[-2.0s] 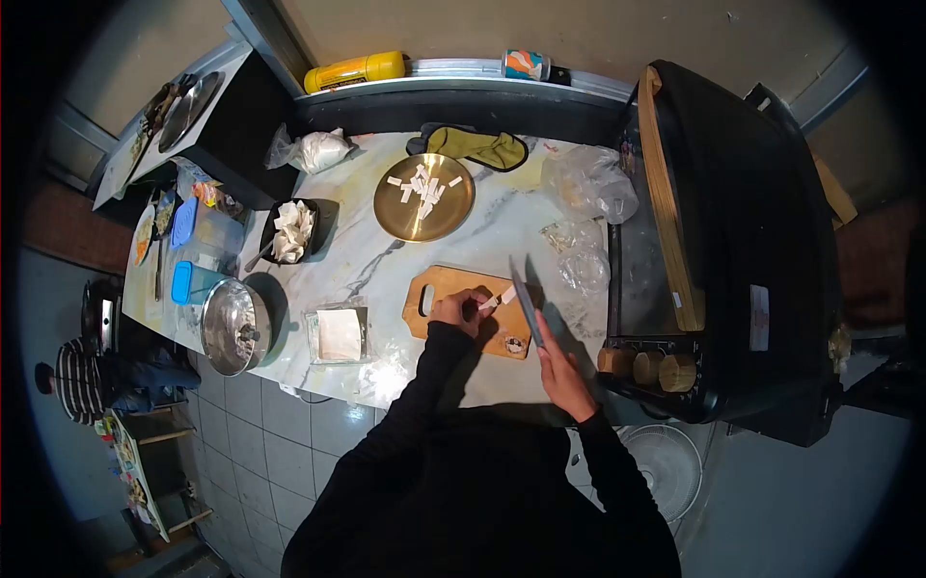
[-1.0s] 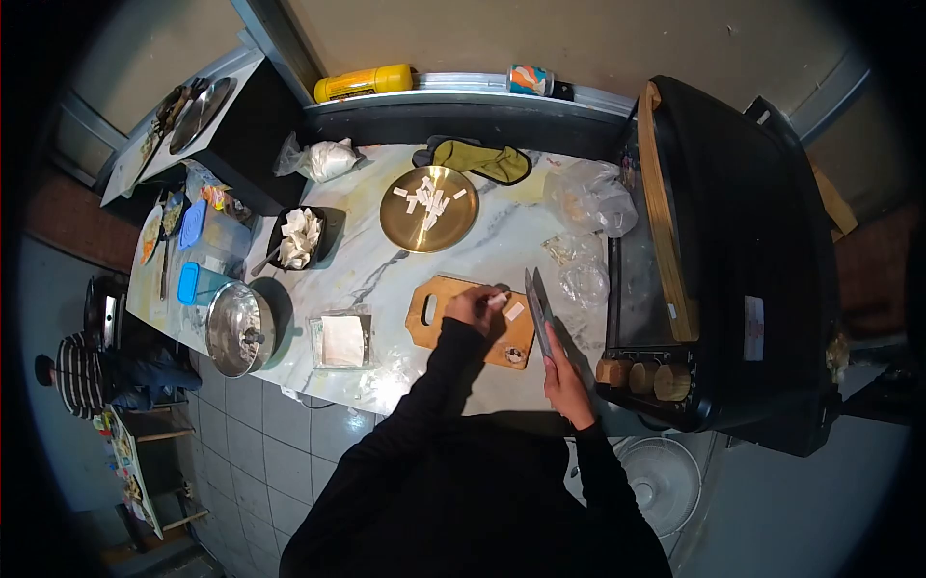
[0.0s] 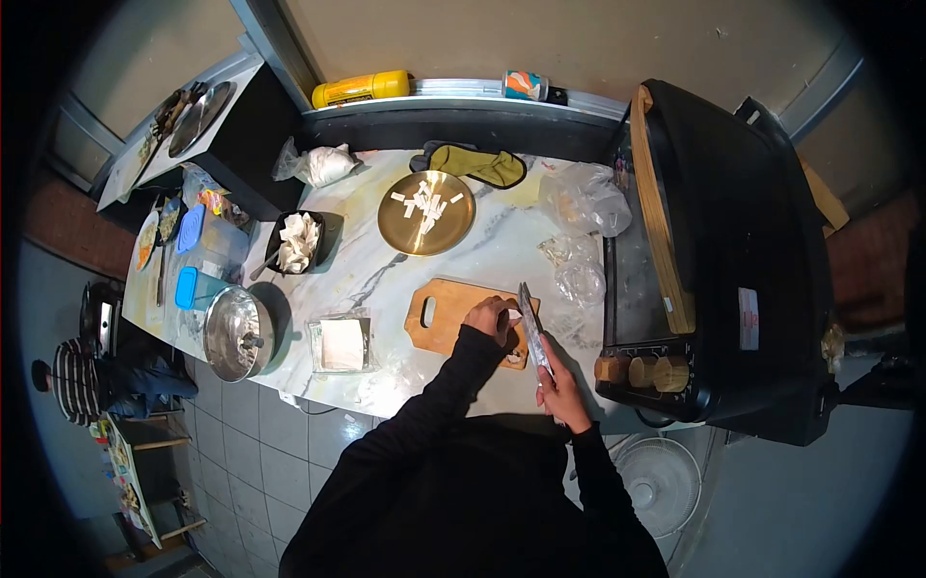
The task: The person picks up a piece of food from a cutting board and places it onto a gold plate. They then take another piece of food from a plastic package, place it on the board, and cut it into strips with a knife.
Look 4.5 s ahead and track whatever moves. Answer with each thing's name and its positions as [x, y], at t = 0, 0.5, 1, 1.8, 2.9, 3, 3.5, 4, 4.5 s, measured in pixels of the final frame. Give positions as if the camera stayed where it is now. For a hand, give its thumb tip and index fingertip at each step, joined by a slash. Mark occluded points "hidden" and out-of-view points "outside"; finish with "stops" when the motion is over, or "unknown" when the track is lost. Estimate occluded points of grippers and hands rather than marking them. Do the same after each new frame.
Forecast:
kitchen knife: [532, 334] [530, 332] [514, 322] [499, 293] [504, 319] stops
small white food pieces: [514, 315] [424, 210] hidden hidden hidden hidden hidden hidden hidden
left hand: [513, 315]/[512, 304] [429, 211]/[419, 202] [469, 335]/[465, 305] [473, 341]/[452, 296] [350, 329]/[346, 309] [353, 327]/[349, 311] [355, 325]/[351, 317] [350, 328]/[344, 316] [331, 324]/[324, 321]
right hand: [540, 369]/[542, 335] [535, 366]/[539, 331] [522, 362]/[525, 325] [502, 324]/[514, 310] outside outside outside outside [401, 501]/[371, 487]

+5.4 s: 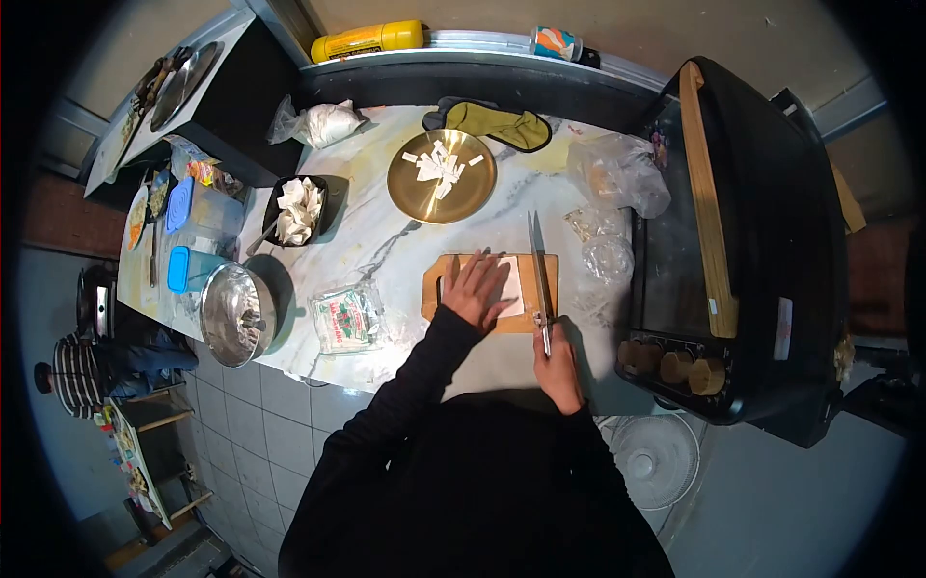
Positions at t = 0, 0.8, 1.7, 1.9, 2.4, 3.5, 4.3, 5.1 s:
kitchen knife: [543, 285] [515, 286] [515, 284] [514, 285] [515, 283] [515, 275] [524, 258] [541, 327]
thin white food sheet: [502, 286] [509, 257] stops
left hand: [504, 300]/[504, 262] [509, 305]/[504, 263] [511, 304]/[504, 262] [512, 304]/[504, 260] [507, 299]/[502, 260] [507, 298]/[500, 259] [516, 271]/[508, 231] [516, 271]/[509, 230]
right hand: [535, 329]/[543, 331] [512, 341]/[528, 331] [515, 336]/[529, 335] [515, 339]/[533, 329] [514, 337]/[529, 334] [515, 324]/[530, 321] [525, 307]/[540, 304] [536, 381]/[558, 367]

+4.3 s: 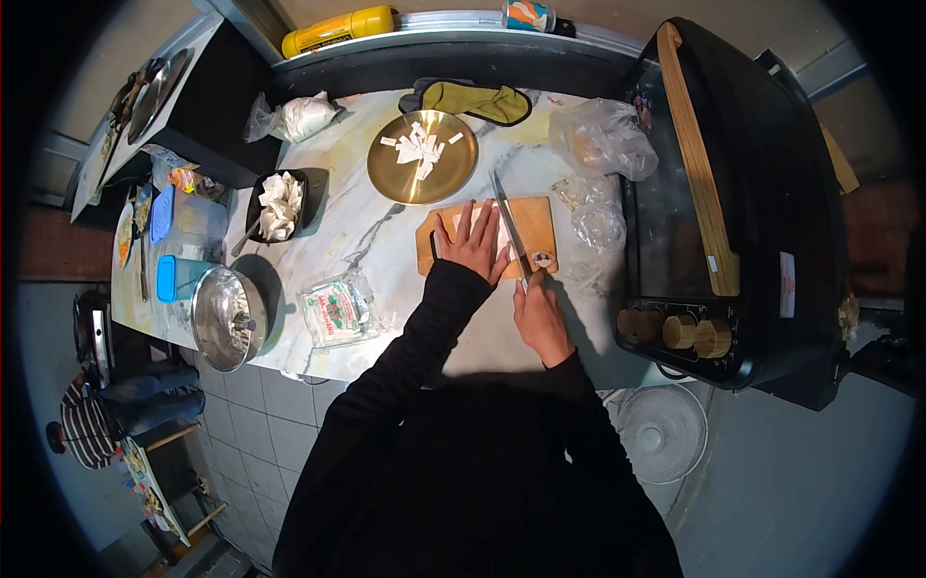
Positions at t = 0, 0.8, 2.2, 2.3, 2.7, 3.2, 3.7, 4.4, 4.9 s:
kitchen knife: [512, 231] [535, 301] [505, 214] [505, 216] [518, 254] [522, 268] [510, 219] [518, 242] [503, 239]
right hand: [517, 282]/[532, 278] [535, 358]/[557, 342] [512, 264]/[527, 261] [512, 266]/[528, 264] [524, 304]/[543, 297] [527, 325]/[545, 317] [515, 268]/[529, 267] [517, 286]/[528, 284] [508, 286]/[520, 285]

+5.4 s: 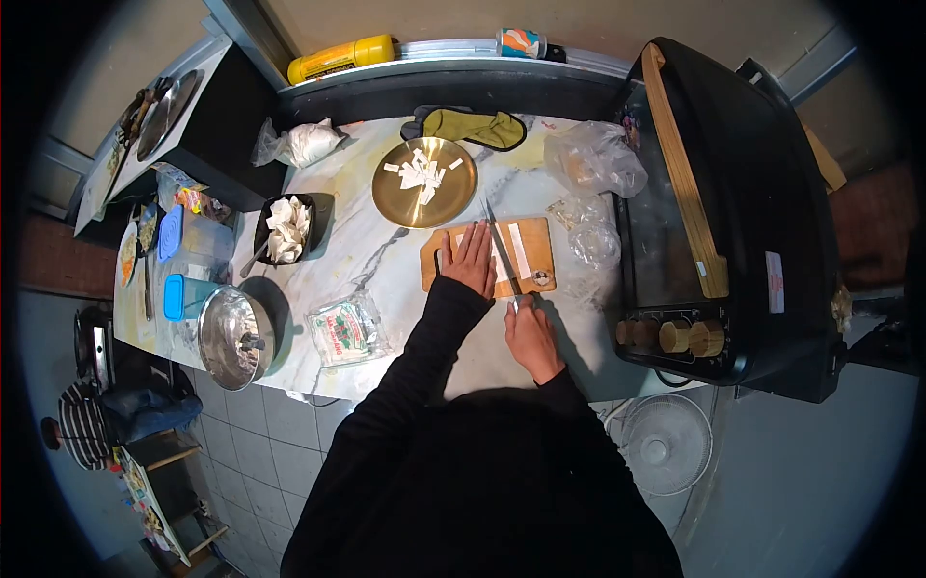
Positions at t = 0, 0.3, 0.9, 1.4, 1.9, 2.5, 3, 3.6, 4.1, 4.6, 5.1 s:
kitchen knife: [503, 257] [504, 257] [502, 246] [512, 283] [506, 265] [501, 243] [506, 264] [506, 264] [502, 243] [518, 260] [509, 261]
right hand: [508, 304]/[522, 303] [508, 303]/[522, 302] [503, 292]/[518, 295] [515, 331]/[528, 330] [510, 313]/[524, 314] [504, 287]/[519, 289] [510, 311]/[525, 314] [509, 311]/[522, 315] [500, 289]/[514, 290] [522, 302]/[532, 304] [515, 308]/[526, 309]

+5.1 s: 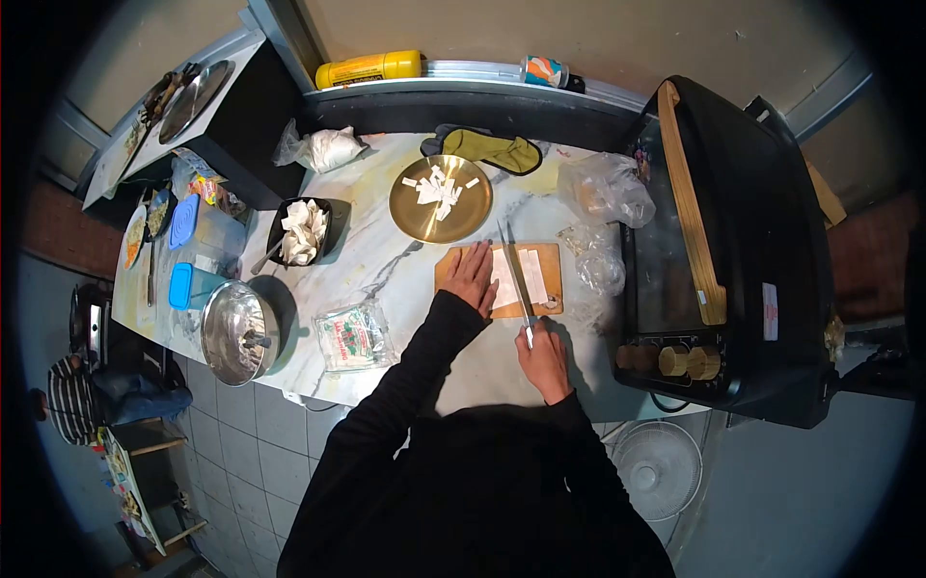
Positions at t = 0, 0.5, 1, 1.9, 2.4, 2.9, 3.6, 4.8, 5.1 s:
kitchen knife: [518, 282] [508, 280] [506, 281] [507, 277] [504, 269] [508, 285] [501, 260] [506, 271] [509, 289]
right hand: [521, 327]/[531, 329] [512, 324]/[524, 324] [510, 325]/[524, 324] [512, 321]/[525, 326] [507, 314]/[520, 321] [513, 330]/[522, 340] [504, 302]/[518, 310] [507, 317]/[518, 327] [512, 333]/[522, 343]

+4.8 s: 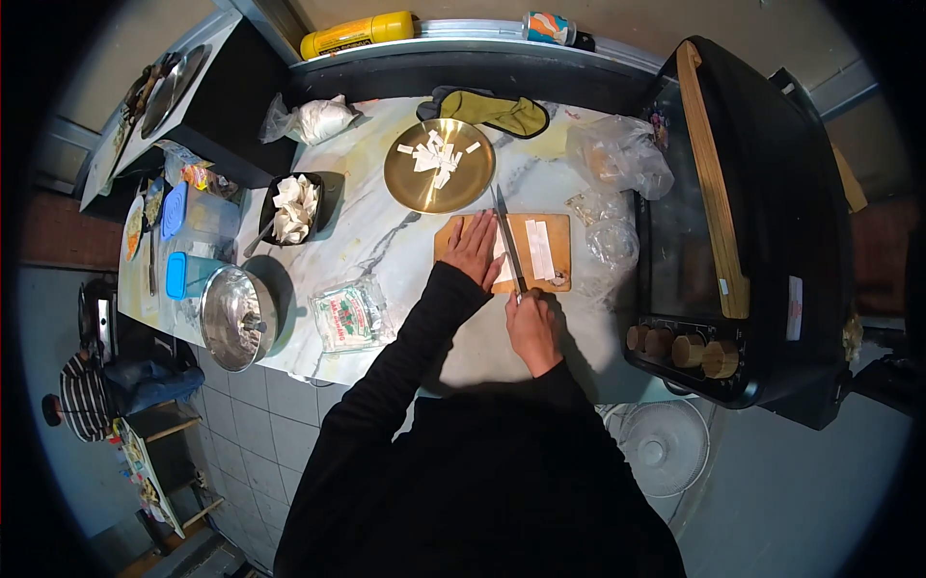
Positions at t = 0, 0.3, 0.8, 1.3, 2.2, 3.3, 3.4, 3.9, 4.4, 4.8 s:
kitchen knife: [509, 243] [513, 262] [510, 246] [507, 233] [526, 258] [501, 255] stops
right hand: [511, 293]/[523, 303] [516, 310]/[527, 320] [513, 296]/[525, 306] [507, 283]/[520, 291] [526, 308]/[537, 316] [501, 304]/[515, 309] stops

